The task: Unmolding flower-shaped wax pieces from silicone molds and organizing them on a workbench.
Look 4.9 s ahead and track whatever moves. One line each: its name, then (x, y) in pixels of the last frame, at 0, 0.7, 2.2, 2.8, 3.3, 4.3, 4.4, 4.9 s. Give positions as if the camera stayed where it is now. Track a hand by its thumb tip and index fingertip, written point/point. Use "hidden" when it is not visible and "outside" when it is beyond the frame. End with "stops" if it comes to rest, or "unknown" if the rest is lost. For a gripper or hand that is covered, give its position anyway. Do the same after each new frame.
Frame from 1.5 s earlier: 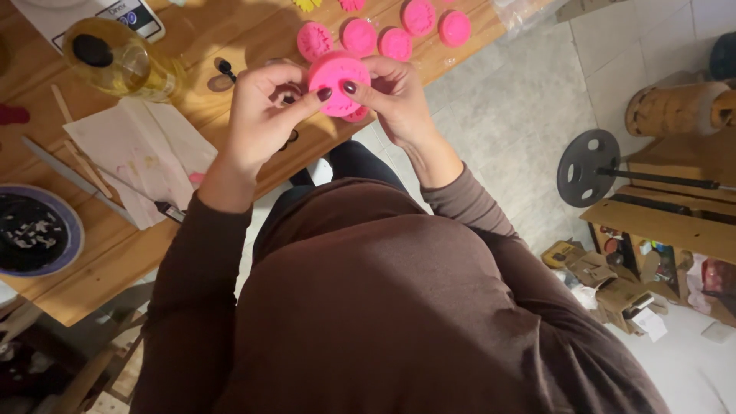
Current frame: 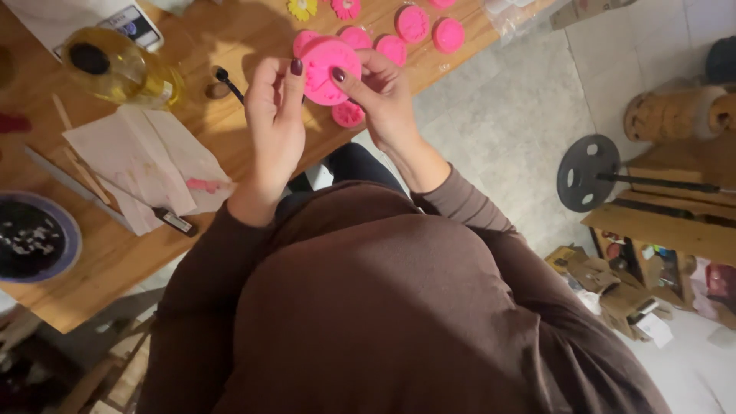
round pink silicone mold: (330, 71) (341, 96) (334, 62) (334, 76) (332, 58) (339, 73) stops
pink wax flower: (330, 74) (342, 100) (335, 62) (335, 79) (335, 58) (340, 73) stops
left hand: (297, 67)/(301, 77) (308, 63)/(324, 77) (300, 61)/(301, 77) (294, 53)/(311, 57) (300, 59)/(303, 71) (307, 63)/(308, 72) (306, 64)/(308, 74) (320, 63)/(311, 72)
right hand: (335, 82)/(333, 64) (351, 99)/(343, 72) (346, 81)/(342, 57) (345, 87)/(339, 54) (339, 74)/(336, 46) (345, 88)/(341, 57) (350, 78)/(347, 44) (334, 80)/(329, 55)

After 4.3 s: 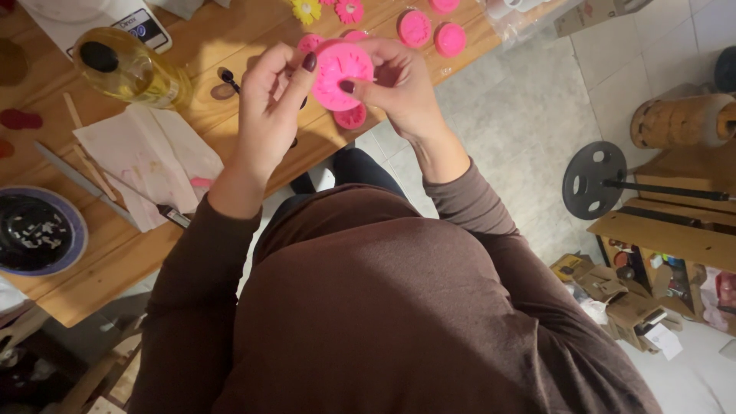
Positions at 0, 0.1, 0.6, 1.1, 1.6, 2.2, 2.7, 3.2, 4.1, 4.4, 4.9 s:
round pink silicone mold: (343, 76) (345, 70) (344, 71) (343, 77) (320, 71) (317, 84) (314, 77) (317, 70) (312, 59) (314, 83) (313, 69)
pink wax flower: (344, 76) (345, 70) (345, 72) (343, 79) (320, 74) (316, 86) (314, 77) (316, 72) (311, 60) (315, 83) (313, 68)
left hand: (312, 66)/(313, 74) (311, 67)/(313, 77) (324, 66)/(315, 75) (304, 64)/(322, 74) (295, 70)/(301, 69) (279, 75)/(288, 65) (282, 59)/(284, 47) (294, 61)/(289, 35) (276, 66)/(274, 39) (283, 69)/(288, 42) (280, 69)/(282, 55)
right hand: (348, 90)/(345, 60) (354, 80)/(351, 48) (338, 82)/(333, 58) (339, 89)/(326, 63) (346, 63)/(329, 56) (353, 64)/(331, 63) (335, 54)/(325, 53) (344, 57)/(332, 50) (350, 65)/(337, 53) (349, 77)/(336, 65) (344, 61)/(332, 48)

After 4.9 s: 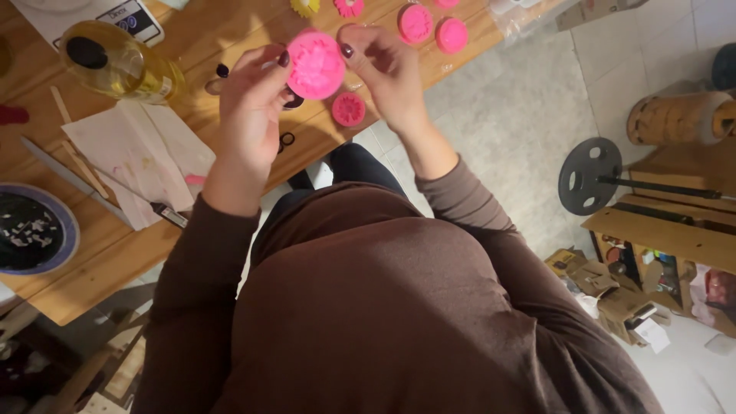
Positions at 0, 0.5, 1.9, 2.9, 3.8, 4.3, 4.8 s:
round pink silicone mold: (314, 66) (311, 56) (240, 91) (256, 59) (271, 122) stops
pink wax flower: (314, 64) (320, 59) outside (241, 21) stops
left hand: (280, 65)/(281, 49) (295, 68)/(278, 54) (220, 109)/(203, 101) (235, 75)/(222, 68) (259, 113)/(265, 117) (256, 113)/(264, 115) (261, 109)/(270, 118)
right hand: (345, 58)/(334, 44) (314, 89)/(333, 36) outside (285, 53)/(297, 41) (273, 130)/(273, 107) (278, 127)/(279, 109) (274, 127)/(275, 101)

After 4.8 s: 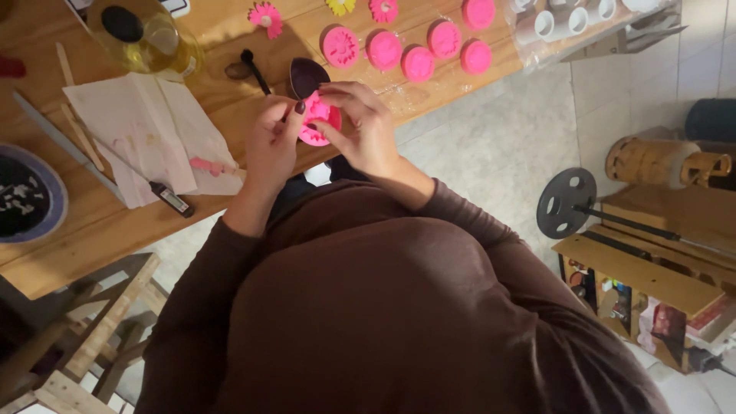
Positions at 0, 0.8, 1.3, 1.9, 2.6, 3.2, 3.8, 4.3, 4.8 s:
round pink silicone mold: (319, 118) (284, 85) (291, 84) (457, 25) (448, 4) (448, 4) (448, 4) hidden hidden
round pink silicone mold: outside outside outside outside outside outside (415, 75) (413, 101) (418, 105)
small pink wax fragment: (321, 107) (307, 25) outside stops
left hand: (301, 106)/(307, 115) (262, 94)/(270, 88) (265, 90)/(280, 90) (321, 110)/(328, 119) (346, 81)/(364, 91) (341, 76)/(351, 79) (380, 90)/(373, 79) (378, 108)/(376, 99) (373, 111)/(378, 108)
right hand: (316, 125)/(323, 99) outside (306, 12)/(300, 17) (471, 26)/(472, 18) outside (455, 5)/outside (404, 87)/(402, 74) (402, 106)/(397, 89) (410, 107)/(394, 91)

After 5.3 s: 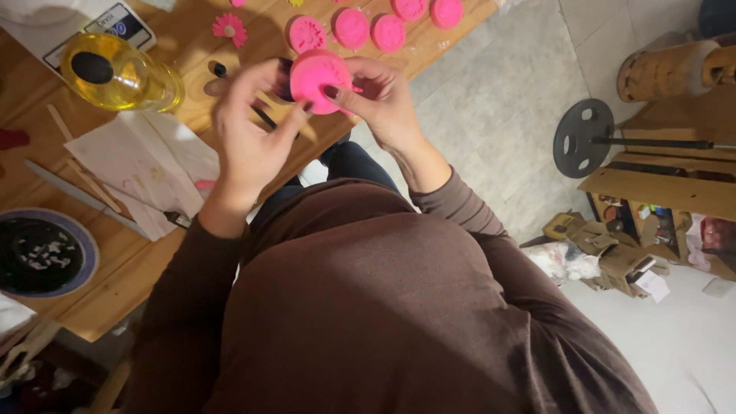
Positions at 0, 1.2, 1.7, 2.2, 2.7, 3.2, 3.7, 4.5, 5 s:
round pink silicone mold: (321, 82) (342, 95) (341, 91) (397, 61) (394, 56) (380, 56) (365, 87) (362, 98) (371, 108)
left hand: (304, 101)/(290, 79) (325, 89)/(324, 80) (322, 89)/(317, 87) (292, 69)/(289, 73) (291, 62)/(294, 59) (314, 63)/(305, 59) (343, 102)/(329, 88) (335, 95)/(329, 86) (329, 85)/(336, 86)
right hand: (333, 94)/(329, 72) (338, 112)/(344, 86) (340, 107)/(343, 80) (394, 75)/(400, 57) (388, 74)/(393, 55) (384, 71)/(386, 52) (360, 91)/(359, 75) (356, 106)/(354, 76) (369, 108)/(357, 76)

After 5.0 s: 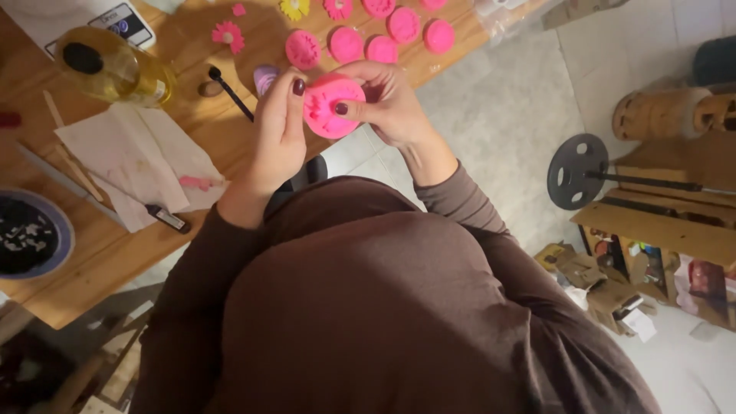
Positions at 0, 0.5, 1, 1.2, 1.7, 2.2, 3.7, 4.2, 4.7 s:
round pink silicone mold: (335, 106) (349, 96) (345, 110) (344, 102) (338, 96) (333, 103) (332, 96) (336, 102) (337, 104)
left hand: (300, 86)/(309, 88) (324, 90)/(315, 87) (310, 90)/(319, 91) (308, 87)/(319, 88) (316, 88)/(303, 86) (295, 83)/(303, 85) (294, 72)/(309, 81) (306, 95)/(302, 88) (301, 92)/(292, 87)
right hand: (340, 110)/(330, 80) (346, 103)/(347, 76) (344, 120)/(339, 79) (348, 111)/(340, 68) (332, 108)/(329, 82) (331, 122)/(320, 89) (332, 106)/(327, 86) (332, 111)/(329, 93) (333, 112)/(332, 96)

